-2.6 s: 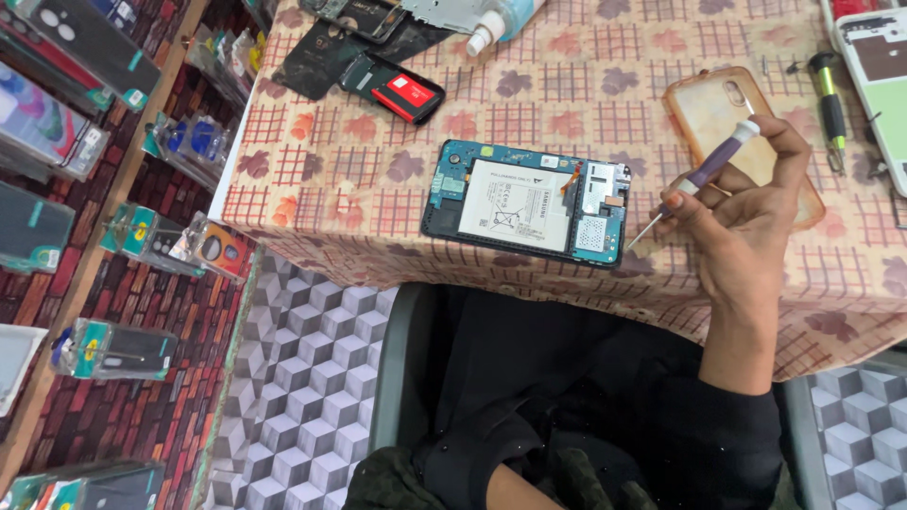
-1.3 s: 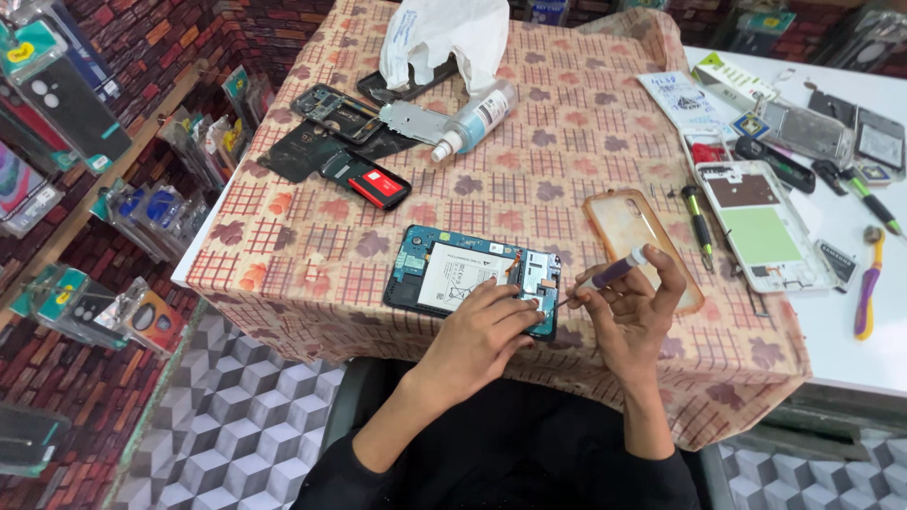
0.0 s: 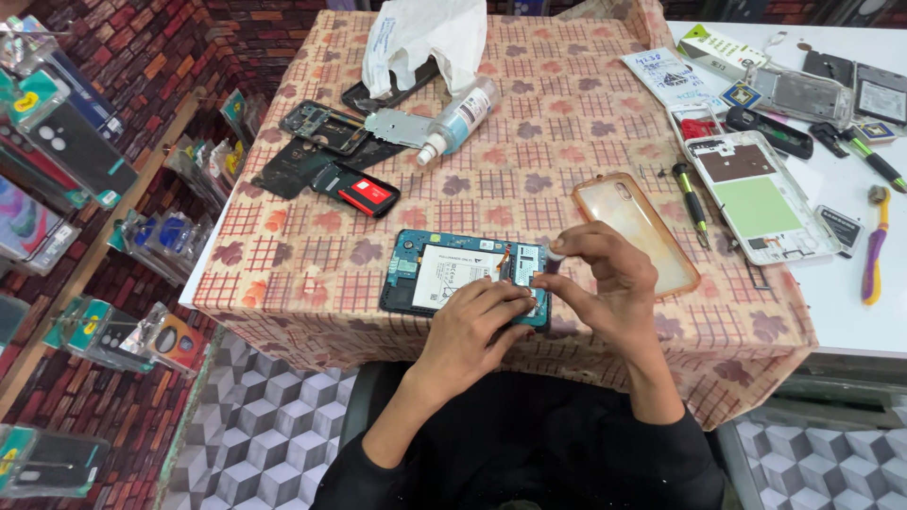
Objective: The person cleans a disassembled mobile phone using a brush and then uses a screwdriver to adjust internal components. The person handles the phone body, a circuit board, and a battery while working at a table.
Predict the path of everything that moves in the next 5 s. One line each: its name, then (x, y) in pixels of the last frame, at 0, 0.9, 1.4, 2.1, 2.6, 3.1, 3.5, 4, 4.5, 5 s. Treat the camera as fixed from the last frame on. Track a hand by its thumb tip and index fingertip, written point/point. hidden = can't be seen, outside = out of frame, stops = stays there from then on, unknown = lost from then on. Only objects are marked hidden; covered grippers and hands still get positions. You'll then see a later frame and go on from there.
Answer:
purple and white precision screwdriver: (550, 266) (567, 284) (575, 274) (578, 265) (634, 249) (726, 258) (727, 259) (688, 261) (593, 229) (591, 232)
left hand: (526, 332)/(527, 302) (529, 334)/(531, 303) (541, 311)/(533, 300) (536, 308)/(536, 294) (545, 285)/(540, 276) (638, 240)/(637, 238) (632, 246)/(651, 235) (536, 242)/(537, 235) (537, 264)/(539, 253) (532, 269)/(539, 257)
right hand: (542, 283)/(559, 248) (566, 289)/(582, 257) (570, 279)/(588, 248) (595, 258)/(609, 227) (653, 247)/(692, 217) (753, 262)/(803, 247) (753, 262)/(803, 246) (703, 252)/(759, 243) (589, 229)/(626, 203) (589, 230)/(625, 204)

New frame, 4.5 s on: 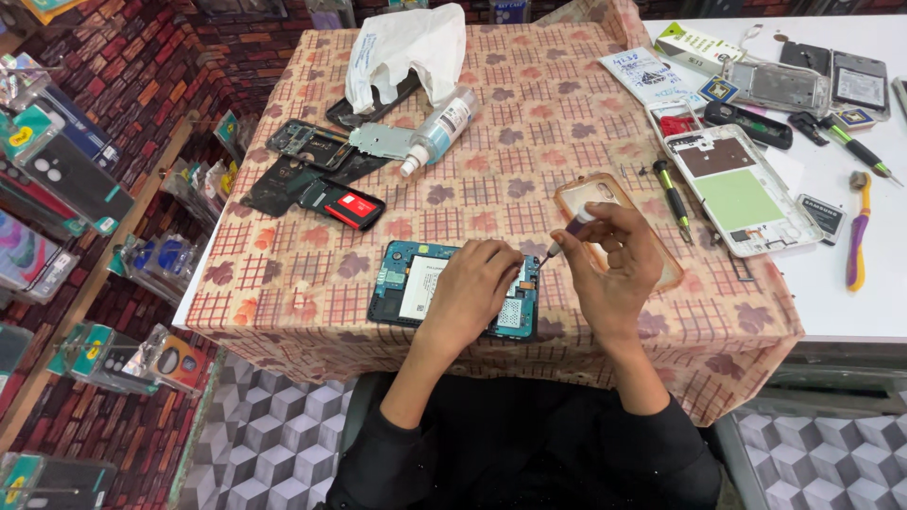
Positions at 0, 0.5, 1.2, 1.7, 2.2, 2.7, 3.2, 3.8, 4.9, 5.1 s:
purple and white precision screwdriver: (565, 235) (564, 238) (565, 245) (537, 245) (546, 244) (549, 239) (545, 240) (592, 223) (611, 224) (608, 224)
right hand: (562, 235)/(595, 208) (562, 236)/(594, 209) (566, 240)/(598, 214) (539, 253)/(550, 224) (548, 249)/(563, 223) (546, 243)/(565, 212) (548, 244)/(560, 208) (605, 214)/(633, 186) (636, 211)/(668, 186) (632, 211)/(663, 187)

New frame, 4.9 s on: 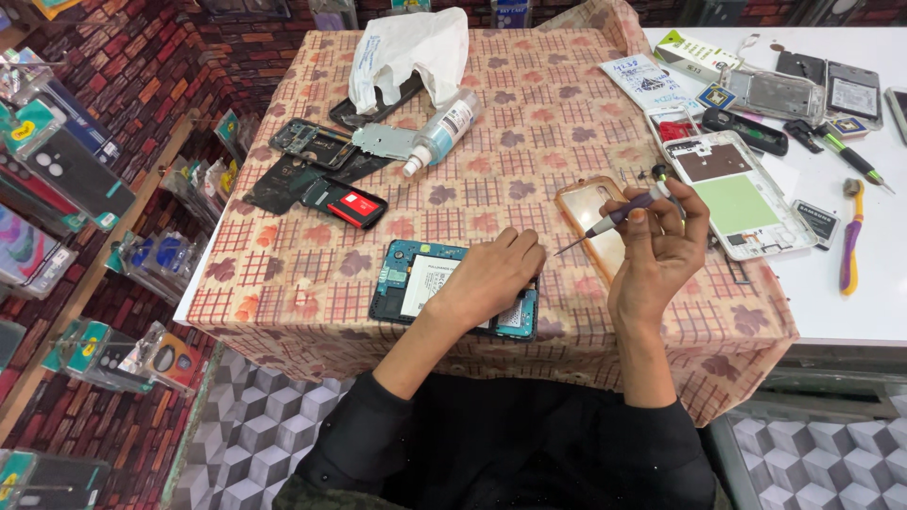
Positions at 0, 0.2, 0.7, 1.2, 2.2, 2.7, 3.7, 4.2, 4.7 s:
purple and white precision screwdriver: (612, 220) (610, 220) (657, 216) (744, 233) (554, 229) (556, 229) (549, 231) (547, 228) (538, 225)
left hand: (518, 270)/(528, 259) (523, 269)/(528, 260) (543, 263)/(545, 248) (630, 256)/(636, 234) (511, 270)/(514, 262) (512, 270)/(514, 262) (511, 270)/(514, 261) (511, 275)/(520, 266) (508, 279)/(523, 271)
right hand: (637, 207)/(669, 183) (634, 207)/(665, 183) (678, 212)/(726, 195) (771, 233)/(825, 225) (555, 221)/(581, 192) (554, 222)/(582, 194) (544, 224)/(568, 197) (537, 233)/(563, 196) (533, 237)/(546, 196)

